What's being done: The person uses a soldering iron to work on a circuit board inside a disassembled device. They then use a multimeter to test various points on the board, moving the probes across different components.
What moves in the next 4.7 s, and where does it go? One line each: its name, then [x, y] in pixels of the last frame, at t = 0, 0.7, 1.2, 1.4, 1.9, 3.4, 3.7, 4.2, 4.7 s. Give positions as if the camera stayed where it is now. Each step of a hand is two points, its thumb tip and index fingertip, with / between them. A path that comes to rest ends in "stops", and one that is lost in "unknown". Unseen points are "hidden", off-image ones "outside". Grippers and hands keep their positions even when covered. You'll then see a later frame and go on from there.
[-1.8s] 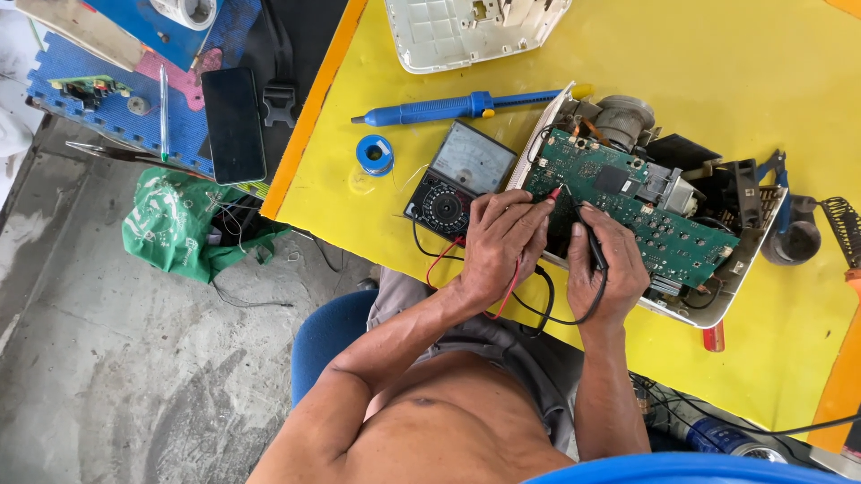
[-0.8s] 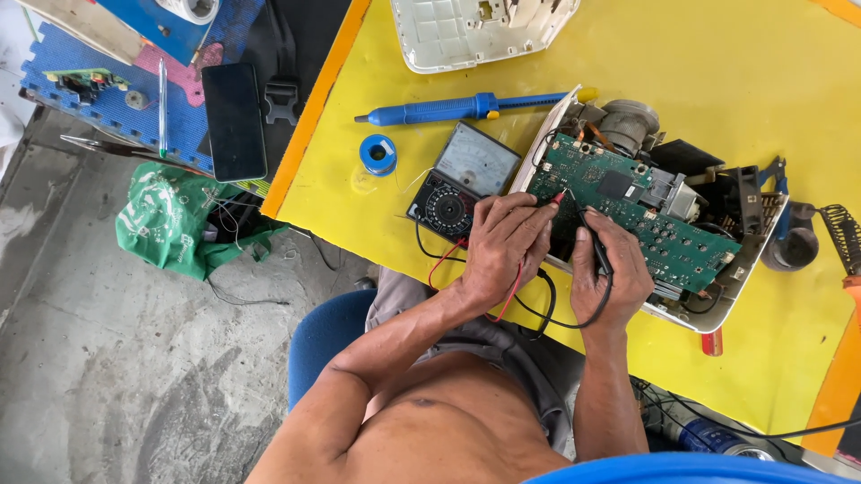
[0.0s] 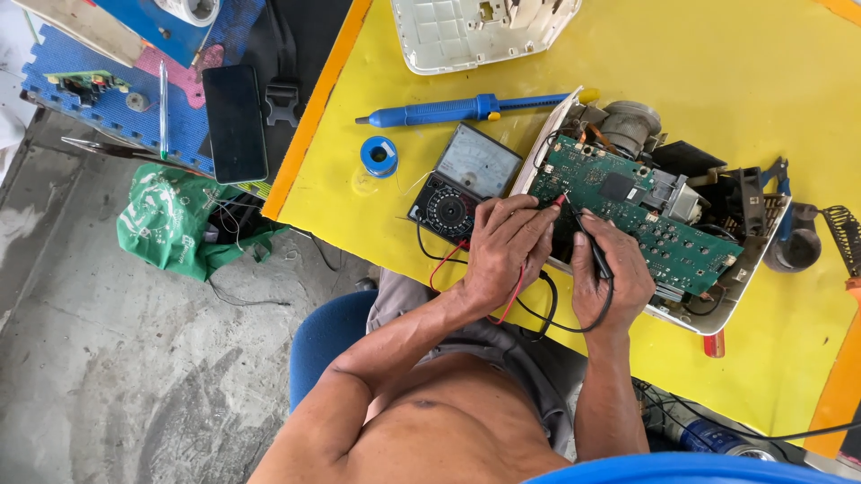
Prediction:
red multimeter probe: [545, 226] [546, 225] [541, 222] [544, 223] [545, 223] [540, 208] [544, 205] stops
black multimeter probe: [593, 241] [591, 242] [599, 240] [596, 239] [596, 239] [634, 221] [621, 220] stops
left hand: [550, 224]/[557, 207] [550, 227]/[558, 208] [548, 224]/[555, 207] [551, 223]/[557, 206] [553, 222]/[559, 207] [560, 200]/[565, 184] [564, 199]/[571, 185] stops
right hand: [578, 232]/[584, 225] [577, 230]/[584, 226] [587, 231]/[592, 225] [583, 229]/[590, 224] [581, 227]/[587, 223] [627, 230]/[637, 207] [602, 209]/[610, 196] stops

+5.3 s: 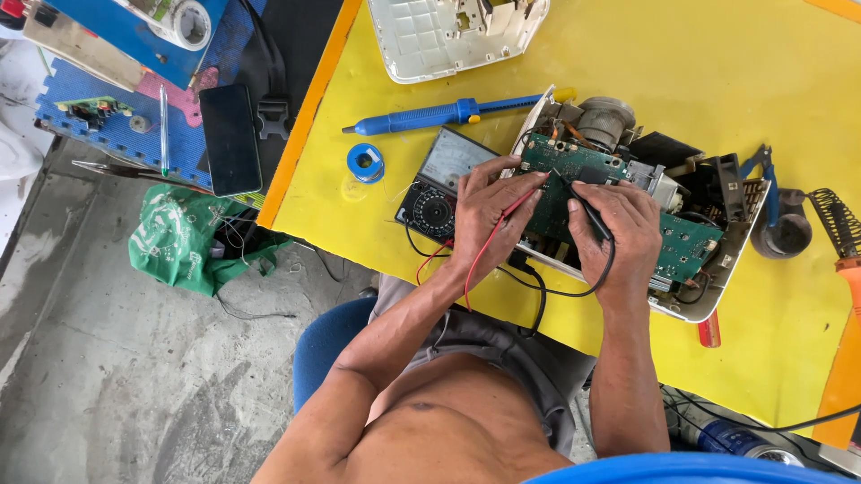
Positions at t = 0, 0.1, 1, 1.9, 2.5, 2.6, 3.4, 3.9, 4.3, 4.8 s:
red multimeter probe: [519, 202] [519, 201] [518, 203] [516, 205] [546, 254] [541, 252] [547, 249] stops
black multimeter probe: [589, 210] [589, 209] [588, 210] [606, 211] [609, 281] [609, 279] [598, 268] stops
left hand: [534, 192]/[543, 177] [534, 192]/[543, 176] [533, 192]/[542, 176] [533, 196]/[542, 183] [565, 248]/[568, 240] [561, 245]/[563, 236] [563, 242]/[567, 233] stops
right hand: [572, 200]/[576, 188] [572, 199]/[576, 188] [571, 201]/[576, 190] [591, 209]/[597, 199] [595, 269]/[605, 263] [592, 264]/[599, 258] [583, 254]/[588, 248] stops

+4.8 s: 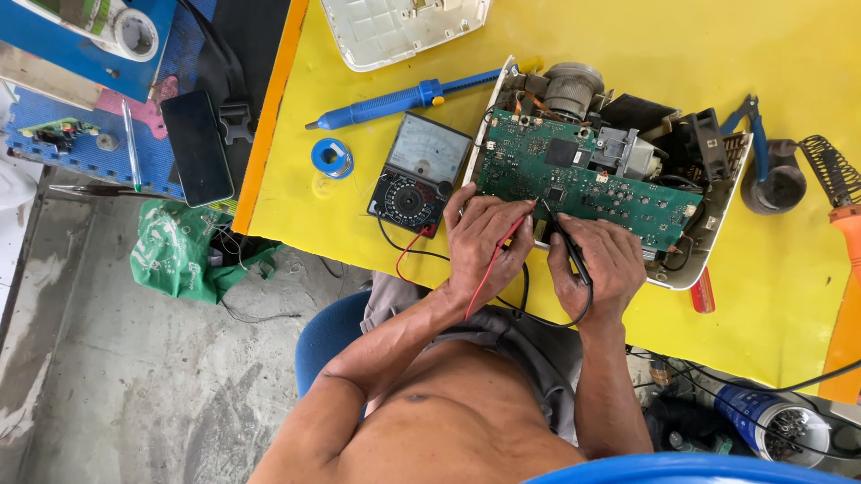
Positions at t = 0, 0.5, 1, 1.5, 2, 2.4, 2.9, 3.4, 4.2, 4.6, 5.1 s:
red multimeter probe: [514, 227] [513, 227] [511, 231] [520, 219] [525, 216] [527, 211] [527, 210] [526, 211] stops
black multimeter probe: [568, 243] [567, 243] [564, 243] [569, 232] [571, 229] stops
left hand: [530, 217]/[534, 207] [531, 216]/[534, 207] [527, 219]/[531, 210] [536, 205]/[541, 191] stops
right hand: [552, 231]/[557, 225] [552, 231]/[558, 225] [551, 234]/[557, 229] [556, 220]/[561, 215] [557, 218]/[565, 209] [556, 214]/[566, 206] stops

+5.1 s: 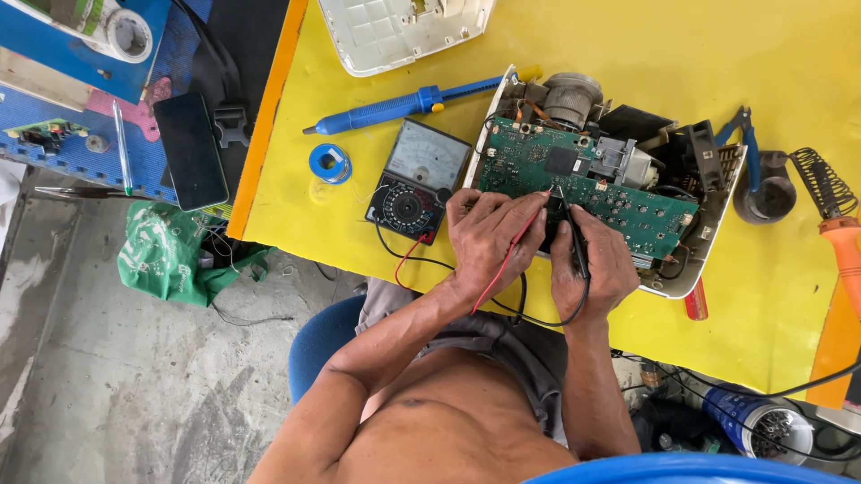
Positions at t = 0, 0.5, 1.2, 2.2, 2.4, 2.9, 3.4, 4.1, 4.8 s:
red multimeter probe: [525, 226] [528, 227] [564, 228] [566, 229] [564, 231] [562, 232] [552, 238] stops
black multimeter probe: [574, 235] [573, 237] [614, 257] [610, 242] [608, 244] [610, 245] [609, 174] [614, 154] [602, 158]
left hand: [544, 213]/[548, 201] [546, 215]/[549, 202] [578, 219]/[586, 204] [579, 220]/[589, 206] [578, 220]/[589, 206] [575, 223]/[584, 209] [567, 224]/[576, 214] [565, 228]/[573, 215] [565, 214]/[577, 206]
right hand: [562, 221]/[570, 214] [560, 222]/[568, 215] [603, 244]/[613, 236] [599, 226]/[606, 222] [597, 226]/[604, 222] [600, 232]/[608, 225] [590, 158]/[598, 142] [580, 138]/[583, 142] [588, 140]/[600, 122]

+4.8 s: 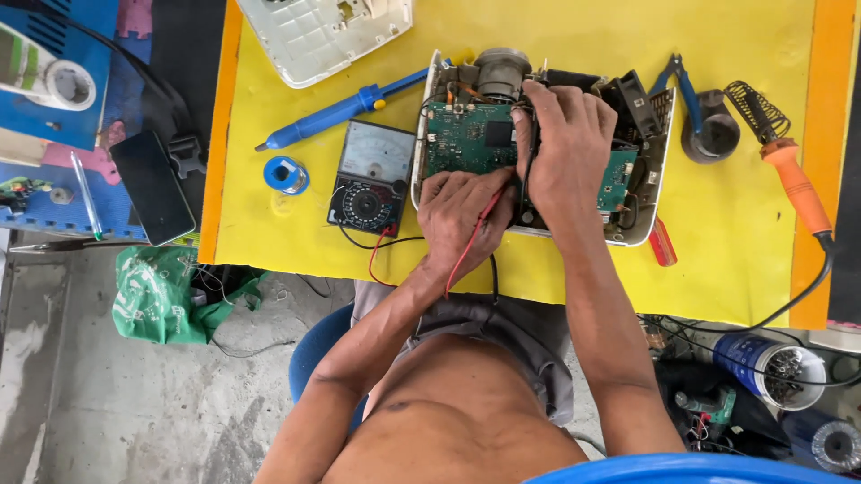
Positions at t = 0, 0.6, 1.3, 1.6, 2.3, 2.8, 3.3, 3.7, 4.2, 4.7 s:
red multimeter probe: [494, 202] [497, 189] [533, 233] [545, 228] [568, 201] [565, 194] [591, 195] stops
black multimeter probe: [533, 124] [568, 173] [593, 245] [594, 247] [620, 252] [620, 263] [644, 251] [642, 256] [637, 252] [636, 252]
left hand: [504, 182]/[513, 172] [508, 181]/[509, 162] [550, 226]/[551, 215] [557, 225]/[560, 213] [584, 200]/[592, 189] [581, 194]/[592, 187] [611, 193]/[615, 181] [616, 200]/[618, 192] [612, 202]/[615, 194] [608, 202]/[613, 193]
right hand: [516, 108]/[524, 89] [555, 160]/[566, 145] [580, 237]/[590, 224] [583, 231]/[594, 228] [608, 236]/[620, 225] [610, 246]/[618, 240] [632, 240]/[649, 229] [631, 241]/[644, 230] [626, 236]/[640, 225] [627, 233]/[636, 222]

